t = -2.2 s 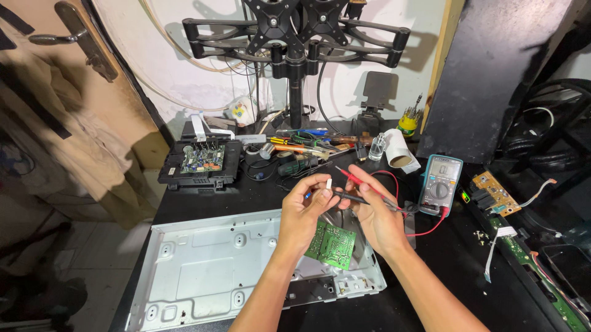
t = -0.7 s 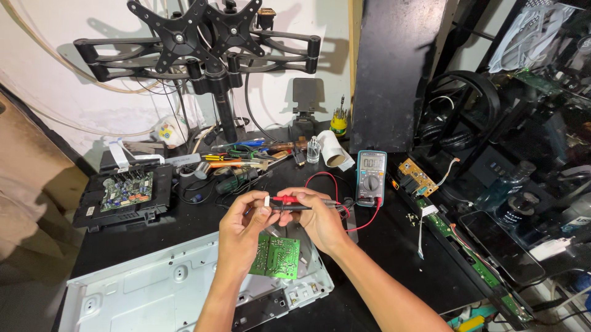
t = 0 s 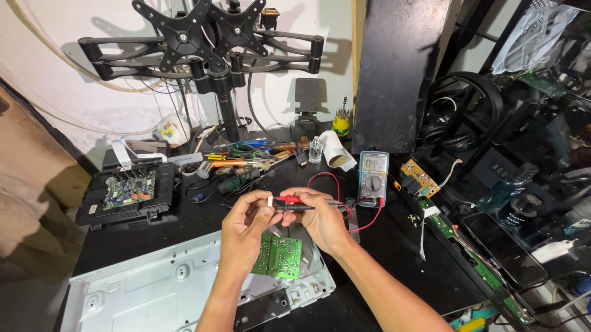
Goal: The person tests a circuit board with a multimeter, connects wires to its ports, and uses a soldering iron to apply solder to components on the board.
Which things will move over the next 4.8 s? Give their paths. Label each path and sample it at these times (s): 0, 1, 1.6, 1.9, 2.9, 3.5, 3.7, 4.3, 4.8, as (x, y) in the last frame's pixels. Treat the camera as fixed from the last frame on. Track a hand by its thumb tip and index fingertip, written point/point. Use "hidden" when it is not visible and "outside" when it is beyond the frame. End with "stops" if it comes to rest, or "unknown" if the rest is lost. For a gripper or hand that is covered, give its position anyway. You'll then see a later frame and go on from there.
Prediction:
small white ceramic component: (270, 201) (271, 202) (271, 202) (271, 202) (265, 219) (267, 232) (265, 233) (263, 229) (258, 230)
red and black multimeter probes: (293, 203) (294, 204) (294, 204) (294, 203) (298, 191) stops
left hand: (270, 208)/(270, 196) (271, 208)/(271, 196) (271, 208)/(271, 196) (271, 208)/(271, 196) (257, 225)/(269, 209) (254, 237)/(266, 225) (251, 237)/(265, 227) (262, 239)/(256, 223) (262, 239)/(248, 227)
right hand: (305, 195)/(285, 194) (305, 195)/(284, 194) (305, 195)/(285, 195) (305, 194)/(284, 194) (311, 180)/(291, 180) stops

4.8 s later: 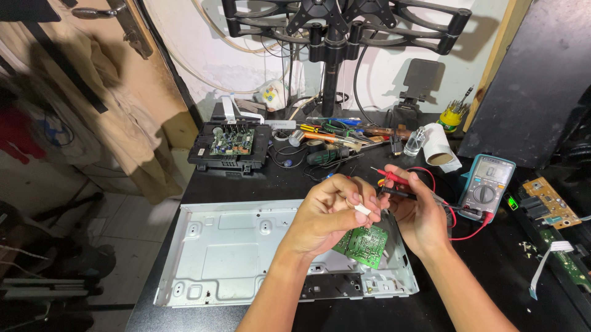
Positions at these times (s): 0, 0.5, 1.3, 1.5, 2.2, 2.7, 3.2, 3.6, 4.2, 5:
small white ceramic component: (362, 209) (362, 210) (362, 211) (362, 211) (362, 211) (363, 210) (365, 205) (359, 191) (365, 192) (357, 203)
red and black multimeter probes: (396, 184) (397, 184) (396, 184) (396, 184) (396, 184) (396, 185) (397, 184) (412, 204) (465, 274) (487, 299)
left hand: (363, 219)/(353, 203) (363, 221)/(352, 203) (363, 220)/(352, 203) (363, 219)/(351, 203) (363, 219)/(351, 205) (363, 217)/(353, 205) (360, 211)/(355, 199) (358, 200)/(356, 185) (360, 191)/(366, 185) (351, 210)/(350, 194)
right hand: (414, 175)/(390, 169) (414, 175)/(389, 168) (414, 175)/(389, 168) (415, 175)/(388, 169) (414, 174)/(389, 168) (413, 175)/(387, 169) (416, 175)/(389, 169) (429, 173)/(405, 193) (448, 239)/(470, 272) (363, 202)/(359, 195)

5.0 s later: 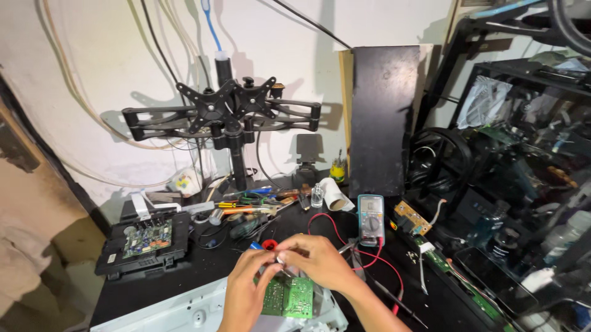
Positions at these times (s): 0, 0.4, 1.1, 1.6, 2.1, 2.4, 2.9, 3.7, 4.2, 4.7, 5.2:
small white ceramic component: (280, 260) (279, 240) (328, 204) (295, 234) (287, 248) (283, 254) (277, 262) (266, 271) (266, 272) (274, 270) (275, 272)
green and tan circuit board: (287, 296) (282, 298) (277, 267) (245, 255) (242, 252) stops
left hand: (276, 268)/(272, 254) (280, 309)/(270, 262) (278, 300)/(269, 258) (222, 256)/(262, 249) (221, 255)/(259, 246) (217, 254)/(255, 245) stops
right hand: (284, 257)/(280, 253) (282, 239)/(276, 233) (327, 210)/(329, 199) (294, 241)/(295, 228) (287, 255)/(292, 243) (284, 261)/(288, 247) (279, 269)/(278, 257) (270, 281)/(266, 266) (270, 281)/(267, 265) (276, 279)/(277, 260) (274, 278)/(274, 266)

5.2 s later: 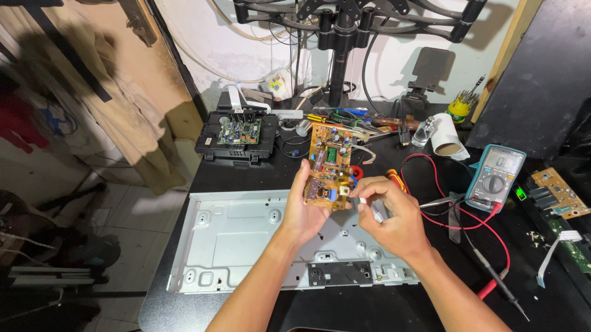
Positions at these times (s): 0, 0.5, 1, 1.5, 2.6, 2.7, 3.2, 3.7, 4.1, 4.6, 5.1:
small white ceramic component: (362, 199) (344, 193) (341, 197) (341, 197) (344, 197) (344, 196) (347, 196) (348, 193) (348, 193) (346, 188) (349, 188)
right hand: (359, 205)/(364, 193) (348, 207)/(348, 195) (343, 210)/(347, 200) (344, 208)/(347, 198) (347, 204)/(352, 199) (347, 204)/(352, 199) (349, 203)/(353, 198) (351, 201)/(355, 193) (351, 199)/(356, 194) (350, 211)/(353, 194) (353, 205)/(356, 190)

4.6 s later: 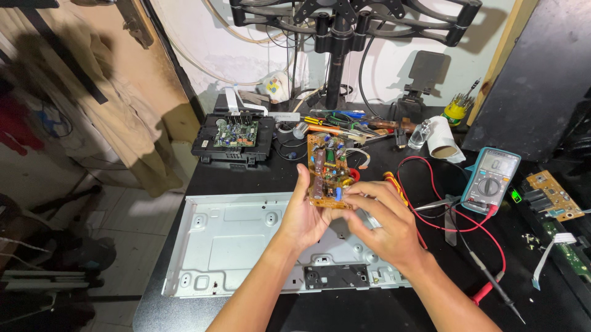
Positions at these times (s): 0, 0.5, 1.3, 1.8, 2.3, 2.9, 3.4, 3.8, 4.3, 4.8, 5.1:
small white ceramic component: (344, 191) (346, 190) hidden hidden hidden hidden hidden (369, 186) (360, 194) hidden hidden
green and tan circuit board: (328, 172) (331, 178) (359, 177) (348, 193) (351, 194) (352, 189) (353, 188) (350, 182) (346, 180) (345, 190) (345, 210)
left hand: (297, 167)/(342, 170) (296, 166)/(347, 171) (324, 174)/(363, 197) (334, 182)/(336, 164) (342, 186)/(343, 163) (342, 186)/(345, 160) (343, 188)/(349, 161) (339, 187)/(342, 156) (329, 185)/(328, 177) (348, 193)/(333, 162) (344, 188)/(346, 168)
right hand: (348, 214)/(350, 197) (350, 208)/(353, 192) (383, 180)/(387, 169) (384, 179)/(379, 170) (377, 184)/(372, 176) (367, 190)/(368, 179) (367, 192)/(369, 180) (365, 193)/(368, 181) (360, 200)/(366, 188) (356, 201)/(364, 186) (361, 193)/(362, 185)

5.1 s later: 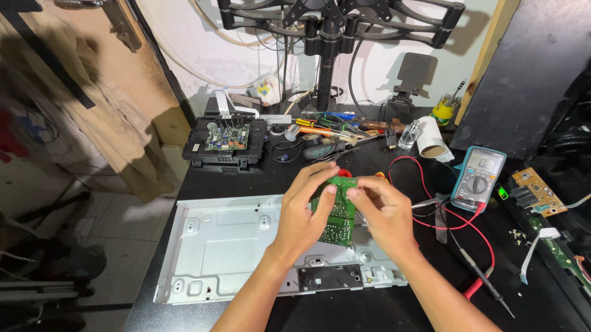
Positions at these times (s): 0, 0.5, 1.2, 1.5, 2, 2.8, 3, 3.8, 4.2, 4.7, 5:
small white ceramic component: hidden hidden hidden hidden hidden (355, 181) (358, 185) (377, 175) (368, 175) (350, 188) (348, 191)
green and tan circuit board: (336, 210) (335, 205) (337, 196) (337, 197) (341, 185) (341, 189) (339, 190) (347, 211) stops
left hand: (335, 189)/(336, 169) (342, 195)/(340, 167) (341, 194)/(342, 178) (341, 192)/(338, 173) (353, 208)/(344, 176) (342, 205)/(342, 180) (342, 206)/(343, 179) (337, 235)/(356, 201) (350, 211)/(348, 179) (344, 196)/(345, 184) (343, 195)/(344, 187)
right hand: (352, 193)/(352, 185) (356, 192)/(355, 183) (352, 195)/(352, 185) (354, 193)/(356, 183) (367, 183)/(362, 174) (357, 189)/(358, 181) (359, 190)/(361, 185) (375, 180)/(377, 172) (368, 183)/(370, 175) (352, 196)/(351, 188) (350, 198)/(349, 190)

